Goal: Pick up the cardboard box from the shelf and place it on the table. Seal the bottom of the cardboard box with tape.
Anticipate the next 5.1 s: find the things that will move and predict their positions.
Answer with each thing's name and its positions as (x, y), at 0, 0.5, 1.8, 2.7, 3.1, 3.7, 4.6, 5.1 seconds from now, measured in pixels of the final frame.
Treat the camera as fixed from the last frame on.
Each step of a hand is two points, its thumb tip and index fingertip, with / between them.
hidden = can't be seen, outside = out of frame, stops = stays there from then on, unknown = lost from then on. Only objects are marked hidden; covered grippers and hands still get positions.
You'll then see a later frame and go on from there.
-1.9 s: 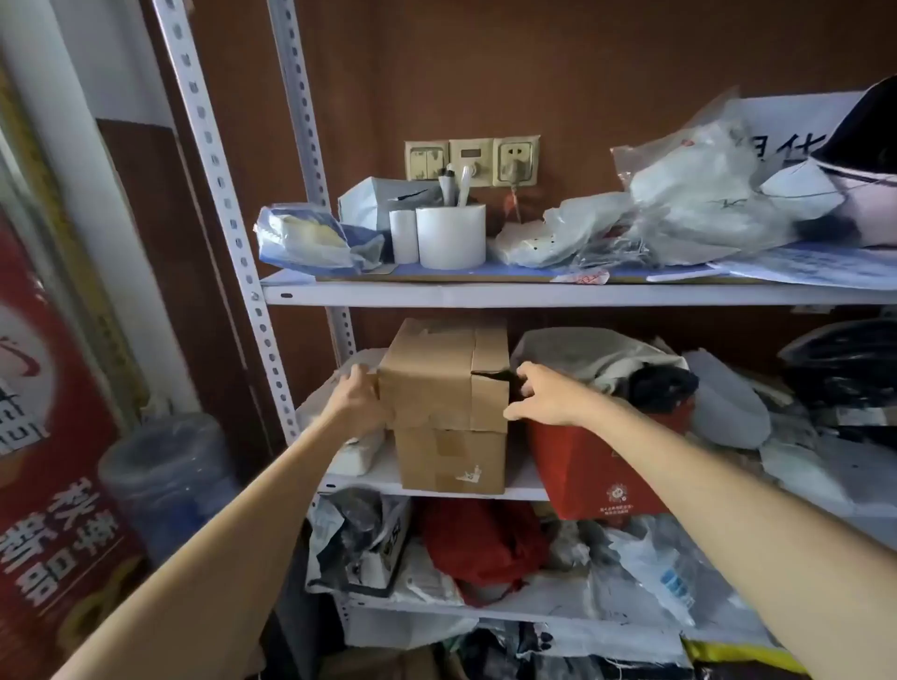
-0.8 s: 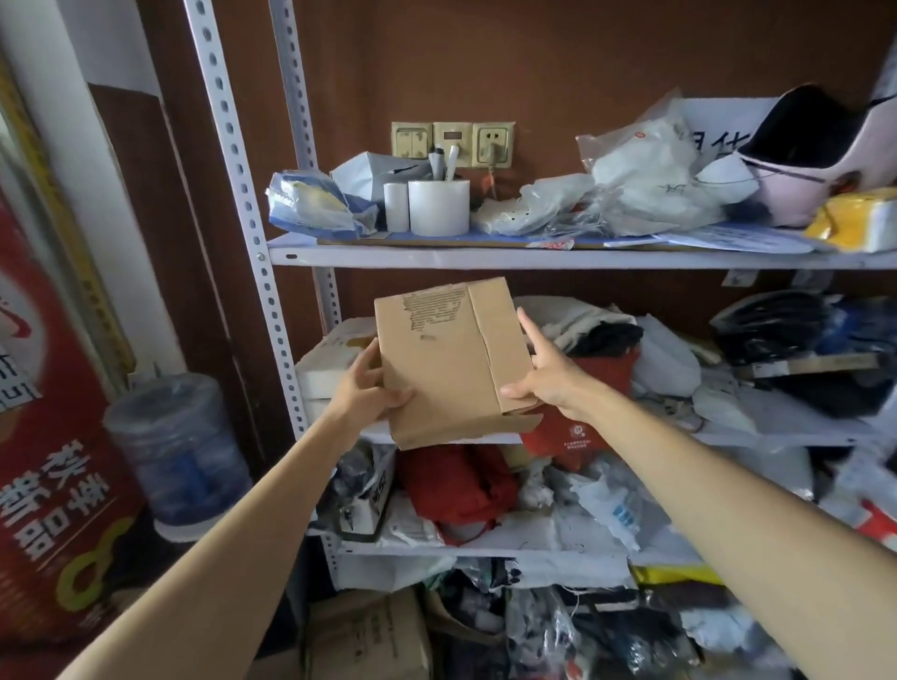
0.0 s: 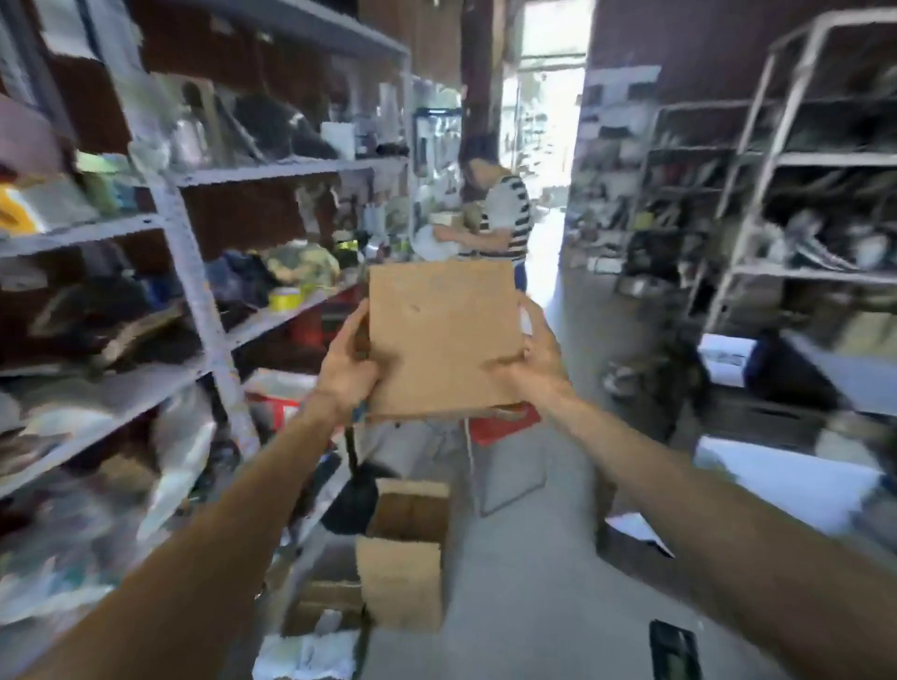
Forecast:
brown cardboard box: (444, 338) outside outside outside outside outside outside outside
left hand: (390, 372)/(374, 312) outside outside outside outside outside outside outside
right hand: (475, 370)/(506, 300) outside outside outside outside outside outside outside

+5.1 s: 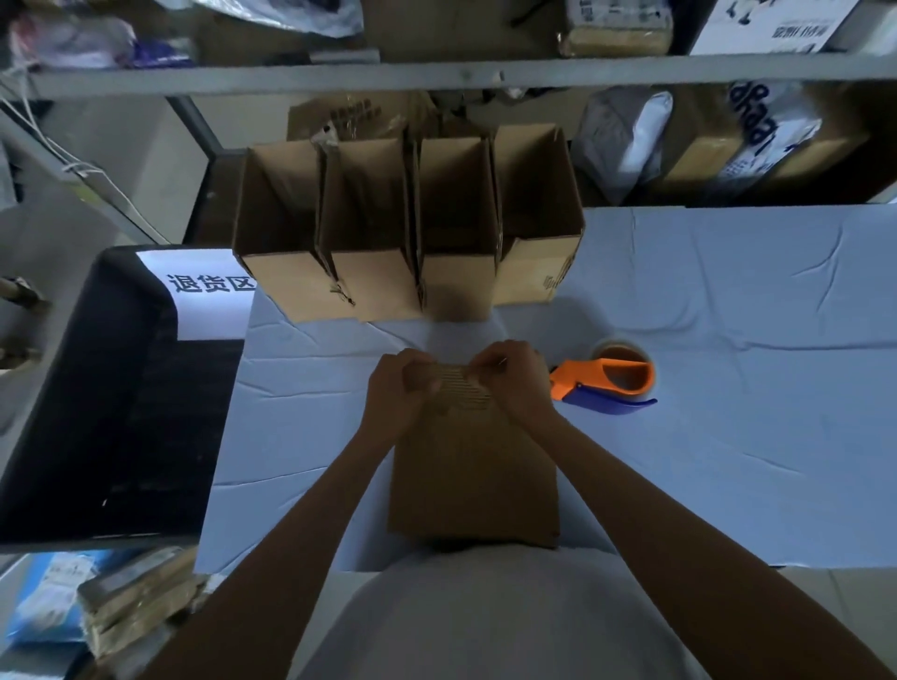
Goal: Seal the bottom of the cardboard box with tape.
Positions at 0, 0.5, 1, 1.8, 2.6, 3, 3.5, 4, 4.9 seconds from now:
brown cardboard box: (472, 451) (433, 446) (432, 445) (427, 448) (425, 441) (421, 440) stops
orange and blue tape dispenser: (604, 381) (604, 381) (604, 381) (604, 381) (604, 381) (600, 381) (574, 374) (565, 404) (557, 397)
left hand: (439, 382)/(433, 363) (452, 364)/(474, 360) (470, 379)/(481, 375) (488, 389)/(490, 379) (495, 396)/(468, 348) (496, 401)/(473, 349) (533, 368)/(537, 347) (513, 378)/(518, 389) (480, 397)/(492, 392)
right hand: (475, 375)/(469, 367) (493, 400)/(492, 395) (494, 416)/(496, 411) (505, 432)/(499, 428) (522, 438)/(513, 442) (599, 417)/(612, 374) (583, 414)/(592, 387) (585, 448)/(571, 398) (562, 445)/(553, 384)

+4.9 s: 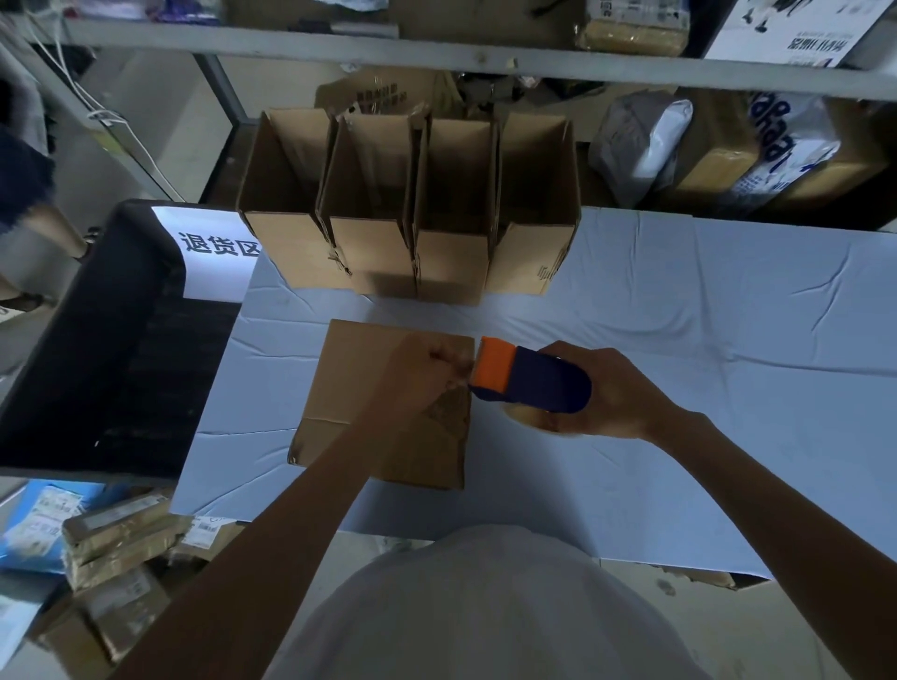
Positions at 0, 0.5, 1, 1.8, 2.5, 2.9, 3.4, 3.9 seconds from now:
orange and blue tape dispenser: (530, 377) (561, 395) (564, 388) (557, 390) (554, 389) (552, 389) (512, 384) (550, 361)
left hand: (456, 370)/(466, 365) (413, 360)/(423, 363) (407, 385)/(416, 378) (411, 368)/(410, 370) (469, 387)/(464, 377) (454, 388)/(466, 375) (446, 390)/(464, 375) (462, 385)/(465, 386)
right hand: (525, 420)/(527, 363) (574, 439)/(561, 385) (596, 426)/(569, 379) (586, 428)/(563, 382) (583, 426)/(561, 382) (580, 426)/(560, 383) (527, 408)/(519, 368) (571, 397)/(559, 357)

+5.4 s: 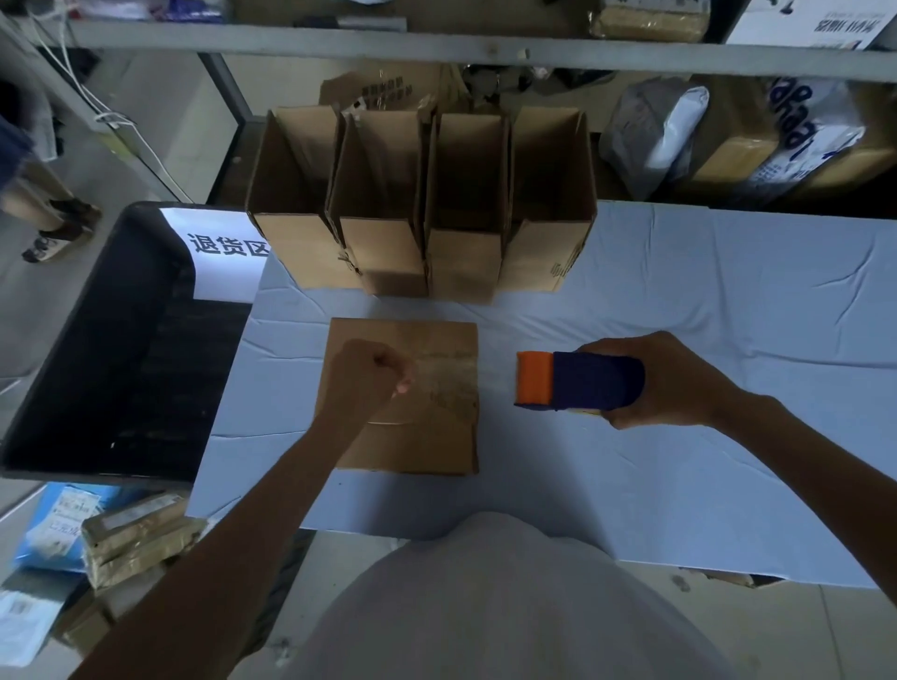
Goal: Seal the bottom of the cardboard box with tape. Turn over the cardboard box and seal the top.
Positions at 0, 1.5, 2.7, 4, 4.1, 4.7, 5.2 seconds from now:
brown cardboard box: (401, 395) (399, 393) (387, 388) (388, 384) (396, 383) (434, 362) (435, 363)
orange and blue tape dispenser: (577, 381) (578, 402) (577, 381) (588, 371) stops
left hand: (395, 371)/(401, 380) (430, 392)/(437, 372) (448, 397)/(464, 383) (463, 310)/(445, 313) (437, 279)/(428, 280) (426, 369)/(361, 330) (413, 358)/(356, 333)
right hand: (608, 423)/(577, 365) (605, 441)/(575, 387) (596, 408)/(586, 384) (492, 402)/(491, 422) (480, 368)/(478, 381) (465, 366)/(487, 316) (471, 348)/(484, 316)

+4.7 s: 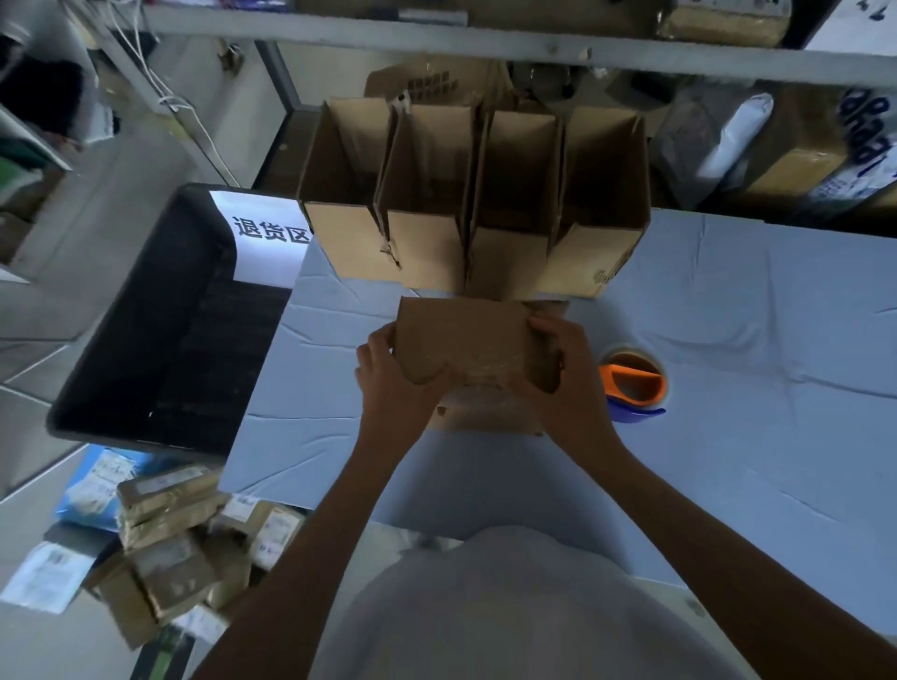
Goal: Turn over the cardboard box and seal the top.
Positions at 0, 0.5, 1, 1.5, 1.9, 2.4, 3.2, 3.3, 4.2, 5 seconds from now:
brown cardboard box: (474, 362) (475, 363) (474, 363) (474, 365) (472, 364) (482, 367) (490, 372) (488, 370) (488, 362) (489, 362)
left hand: (465, 368)/(402, 324) (452, 356)/(396, 327) (458, 360)/(398, 332) (453, 351)/(406, 337) (462, 356)/(404, 334) (460, 379)/(472, 380) (464, 346)/(474, 332) (466, 354)/(470, 316) (463, 359)/(456, 302) (474, 333)/(463, 298)
right hand: (506, 368)/(530, 320) (515, 351)/(529, 320) (493, 362)/(528, 325) (497, 342)/(527, 321) (499, 338)/(525, 321) (516, 393)/(508, 370) (501, 352)/(496, 329) (495, 359)/(491, 312) (503, 340)/(496, 298) (507, 347)/(488, 298)

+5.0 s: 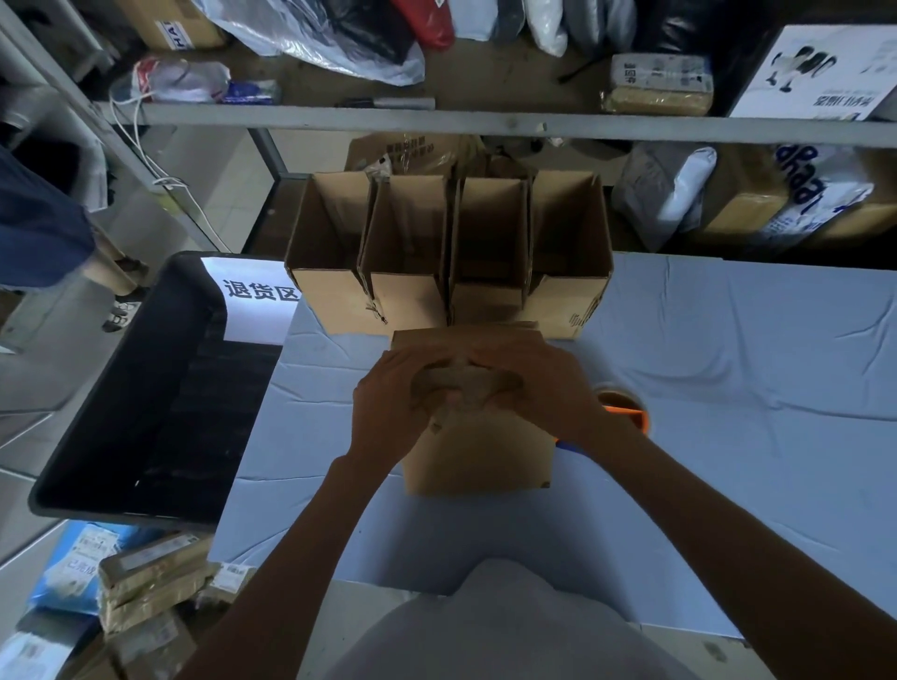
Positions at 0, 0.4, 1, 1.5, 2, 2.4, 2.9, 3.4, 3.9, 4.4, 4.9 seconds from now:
brown cardboard box: (474, 412) (475, 413) (464, 412) (447, 426) (446, 417) (455, 420) (420, 458) (413, 449) stops
left hand: (457, 385)/(445, 352) (455, 372)/(450, 365) (371, 361)/(391, 356) (371, 373)/(364, 356) (427, 445)/(391, 310) (417, 433)/(422, 340) (446, 367)/(451, 343) (475, 392)/(475, 403) (482, 395)/(486, 368) (484, 398)/(475, 361) (482, 421)/(468, 380)
right hand: (490, 396)/(468, 350) (482, 392)/(472, 358) (515, 382)/(549, 323) (520, 380)/(513, 384) (494, 350)/(491, 361) (502, 362)/(520, 368) (474, 398)/(475, 397) (468, 412)/(469, 418) (490, 441)/(483, 440) (488, 453)/(485, 454) (538, 437)/(546, 437)

